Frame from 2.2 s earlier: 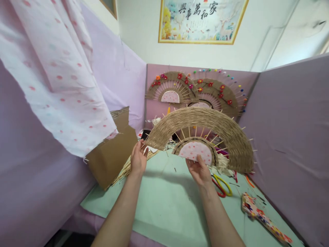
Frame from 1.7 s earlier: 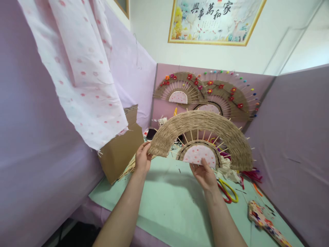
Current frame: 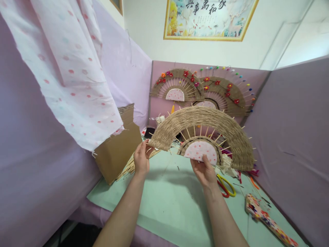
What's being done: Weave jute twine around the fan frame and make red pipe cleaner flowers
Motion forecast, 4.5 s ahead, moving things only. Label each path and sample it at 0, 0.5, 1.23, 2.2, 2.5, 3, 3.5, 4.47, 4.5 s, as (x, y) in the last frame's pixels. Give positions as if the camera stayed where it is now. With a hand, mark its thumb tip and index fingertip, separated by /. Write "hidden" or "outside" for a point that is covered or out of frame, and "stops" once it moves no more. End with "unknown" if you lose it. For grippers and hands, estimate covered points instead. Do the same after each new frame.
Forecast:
woven jute fan without flowers: (202, 135) (203, 135) (203, 134) (205, 133) (206, 133) (206, 134) (206, 135) (209, 132) (208, 133)
left hand: (144, 142)/(148, 141) (149, 143)/(149, 145) (144, 142)/(151, 143) (158, 146)/(165, 152) (182, 133)/(180, 130) (191, 103)/(187, 94) (210, 100)/(212, 90) (187, 155)/(188, 154) (188, 155)/(188, 153)

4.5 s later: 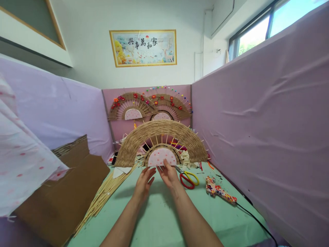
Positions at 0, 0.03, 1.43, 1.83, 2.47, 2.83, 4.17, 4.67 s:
woven jute fan without flowers: (161, 142) (161, 142) (140, 128) (149, 140) (150, 145) (151, 145) (158, 142) (161, 146)
left hand: (149, 169)/(151, 168) (149, 170)/(150, 167) (134, 146)/(133, 142) (143, 156)/(143, 153) (145, 161)/(144, 157) (147, 159)/(146, 157) (154, 154)/(153, 151) (149, 156)/(149, 156)
right hand: (164, 160)/(166, 157) (164, 160)/(165, 157) (153, 171)/(156, 168) (154, 171)/(156, 168) (154, 171)/(156, 169) (153, 172)/(155, 169) (155, 168)/(156, 168) (156, 168)/(158, 168)

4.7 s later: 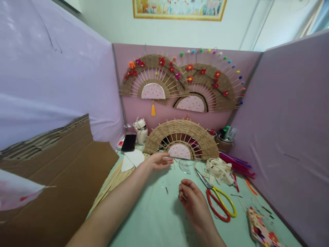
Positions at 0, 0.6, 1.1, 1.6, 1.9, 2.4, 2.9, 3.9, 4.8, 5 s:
left hand: (166, 152)/(166, 151) (137, 140)/(129, 138) (134, 137)/(129, 136) (141, 125)/(139, 127) (137, 121)/(136, 122) (137, 147)/(135, 143) (166, 173)/(165, 173) (171, 186)/(170, 183) (171, 187)/(170, 186) (171, 187)/(170, 186)
right hand: (182, 185)/(182, 183) (179, 187)/(177, 188) (179, 197)/(176, 197) (184, 204)/(180, 204) (190, 202)/(187, 202) (182, 201)/(181, 201) (182, 191)/(180, 188) outside/(279, 241) (266, 174)/(261, 171) (246, 154)/(243, 152)

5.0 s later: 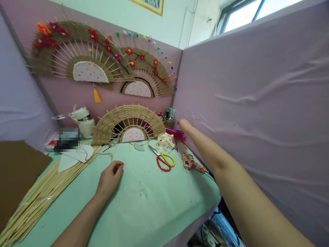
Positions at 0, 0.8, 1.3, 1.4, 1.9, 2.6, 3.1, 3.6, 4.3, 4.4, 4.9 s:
red pipe cleaner: hidden (176, 125) (195, 107) (192, 95) (78, 178) (91, 184) (85, 189) (89, 189) (92, 190) stops
left hand: (123, 166)/(123, 166) (123, 166)/(124, 167) (124, 166)/(125, 166) (124, 165)/(126, 167) (127, 169)/(132, 158) (123, 169)/(124, 171) (122, 168)/(123, 171) (121, 166)/(123, 165) (127, 167)/(128, 167) stops
right hand: (179, 126)/(178, 125) (177, 120)/(180, 120) (204, 111)/(207, 114) (204, 111)/(205, 114) (130, 164)/(126, 165) (148, 151)/(148, 145) (168, 144)/(167, 142) (137, 155)/(134, 152) (129, 165)/(128, 167) (130, 165)/(129, 167) (130, 168)/(129, 170)

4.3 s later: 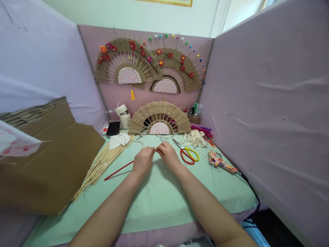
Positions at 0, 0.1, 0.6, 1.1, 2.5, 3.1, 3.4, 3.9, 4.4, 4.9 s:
red pipe cleaner: (131, 163) (130, 163) (130, 164) (129, 165) (154, 150) stops

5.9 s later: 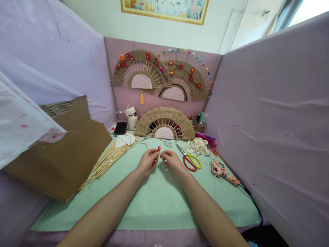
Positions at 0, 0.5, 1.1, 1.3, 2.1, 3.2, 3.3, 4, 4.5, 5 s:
red pipe cleaner: (158, 150) (158, 154) (153, 165) (153, 165) (158, 154) (162, 156) (162, 157) (164, 158) (163, 159) (164, 163)
left hand: (161, 151)/(160, 151) (161, 151)/(159, 153) (162, 152)/(160, 153) (161, 152)/(157, 151) (163, 157)/(161, 151) (162, 155)/(164, 156) (162, 155)/(164, 157) (163, 157)/(165, 159) (162, 157)/(163, 160) (164, 159)/(163, 163)

